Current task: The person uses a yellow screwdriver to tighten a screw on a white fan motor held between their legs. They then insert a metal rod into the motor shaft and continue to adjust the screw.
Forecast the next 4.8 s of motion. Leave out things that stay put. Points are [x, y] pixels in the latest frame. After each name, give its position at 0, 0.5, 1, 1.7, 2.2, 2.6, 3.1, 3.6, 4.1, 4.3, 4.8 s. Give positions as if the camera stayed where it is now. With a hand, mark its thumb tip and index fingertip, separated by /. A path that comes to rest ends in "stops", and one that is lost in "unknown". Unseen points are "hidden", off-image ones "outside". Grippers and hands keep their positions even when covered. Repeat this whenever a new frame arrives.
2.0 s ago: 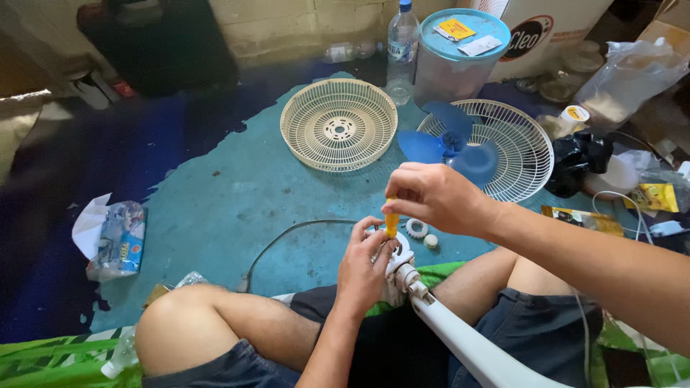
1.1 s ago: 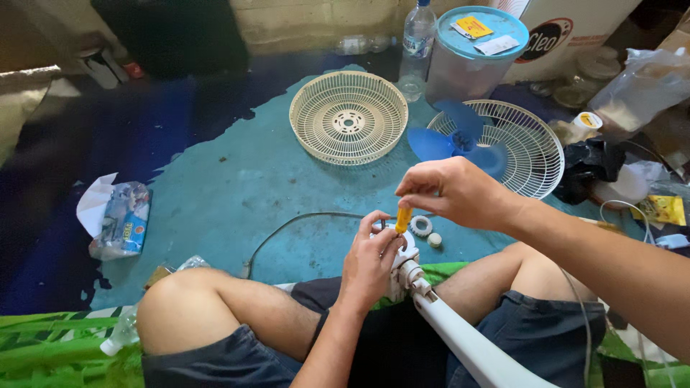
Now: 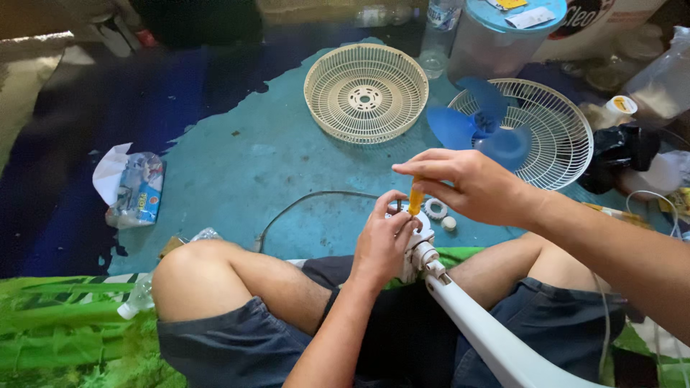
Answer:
right hand: [418, 192]/[397, 170] [416, 191]/[398, 167] [417, 188]/[398, 170] [414, 182]/[407, 167] [411, 185]/[409, 170] [411, 187]/[414, 176] [415, 182]/[415, 168] [417, 179]/[403, 167] [416, 181]/[400, 162] [412, 182]/[410, 175] [418, 188]/[422, 175]

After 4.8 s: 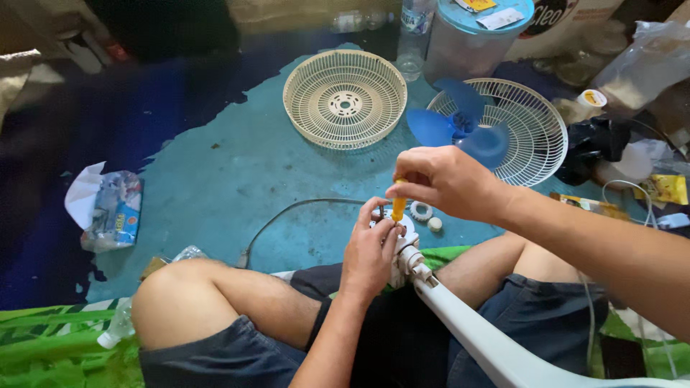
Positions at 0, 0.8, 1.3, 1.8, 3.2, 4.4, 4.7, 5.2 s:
right hand: [399, 195]/[403, 180] [396, 194]/[398, 182] [394, 197]/[401, 184] [396, 195]/[377, 174] [390, 189]/[397, 176] [399, 185]/[390, 174] [392, 191]/[400, 179] [395, 191]/[406, 180]

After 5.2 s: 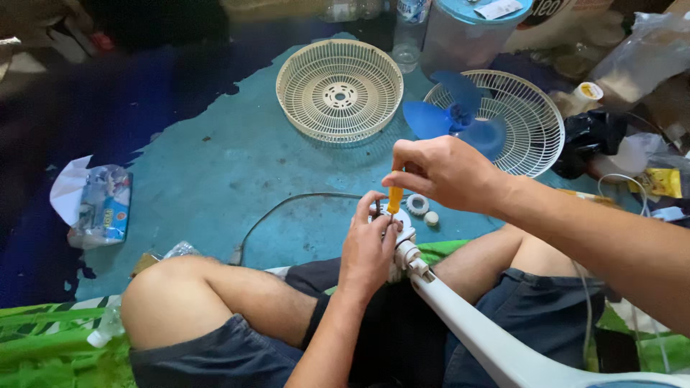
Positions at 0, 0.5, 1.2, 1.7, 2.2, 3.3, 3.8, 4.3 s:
right hand: [392, 184]/[402, 172] [390, 184]/[400, 174] [388, 186]/[385, 163] [389, 183]/[405, 175] [389, 184]/[401, 174] [394, 186]/[391, 174] [396, 187]/[374, 171] [390, 192]/[400, 177]

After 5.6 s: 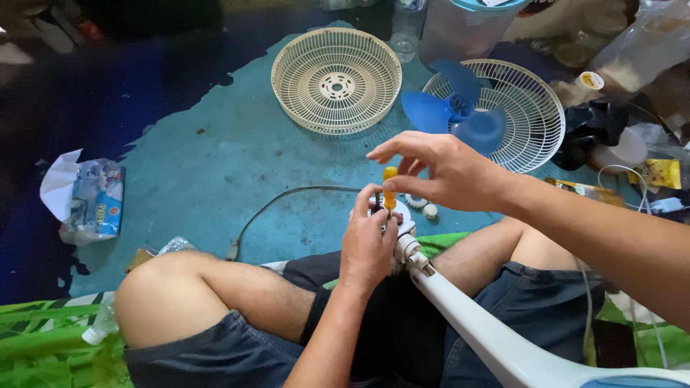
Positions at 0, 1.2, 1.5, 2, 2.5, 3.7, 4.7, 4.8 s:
right hand: [390, 187]/[374, 159] [388, 199]/[369, 170] [386, 194]/[393, 179] [390, 193]/[389, 176] [392, 193]/[379, 177] [393, 195]/[381, 180] [392, 202]/[379, 186] [393, 201]/[386, 186]

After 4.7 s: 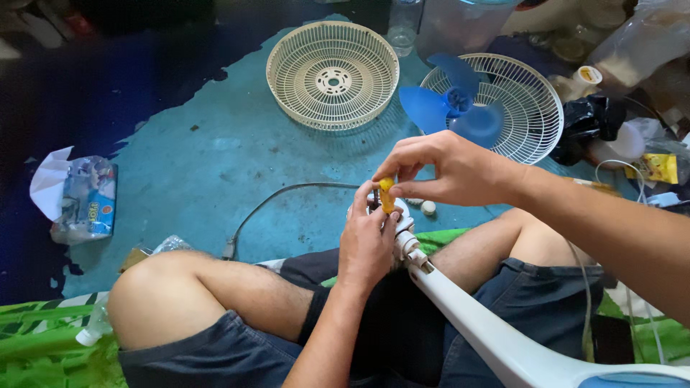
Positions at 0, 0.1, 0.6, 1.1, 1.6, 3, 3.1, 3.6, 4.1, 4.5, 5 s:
yellow screwdriver: [386, 197] [386, 195] [386, 193] [388, 193] [390, 190] [400, 185] stops
right hand: [390, 199]/[377, 182] [391, 198]/[384, 182] [392, 193]/[389, 177] [388, 199]/[389, 180] [395, 195]/[372, 172] [395, 192]/[398, 171] [395, 195]/[404, 175] [397, 188]/[387, 167] [397, 190]/[379, 165] [394, 195]/[386, 164] [401, 189]/[397, 170]

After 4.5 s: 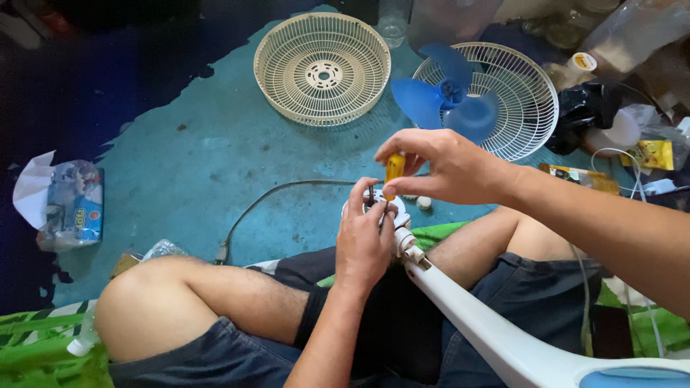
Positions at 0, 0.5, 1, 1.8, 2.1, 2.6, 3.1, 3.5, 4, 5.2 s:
right hand: [388, 191]/[378, 159] [395, 185]/[390, 165] [395, 182]/[384, 161] [393, 189]/[382, 159] [399, 182]/[385, 159] stops

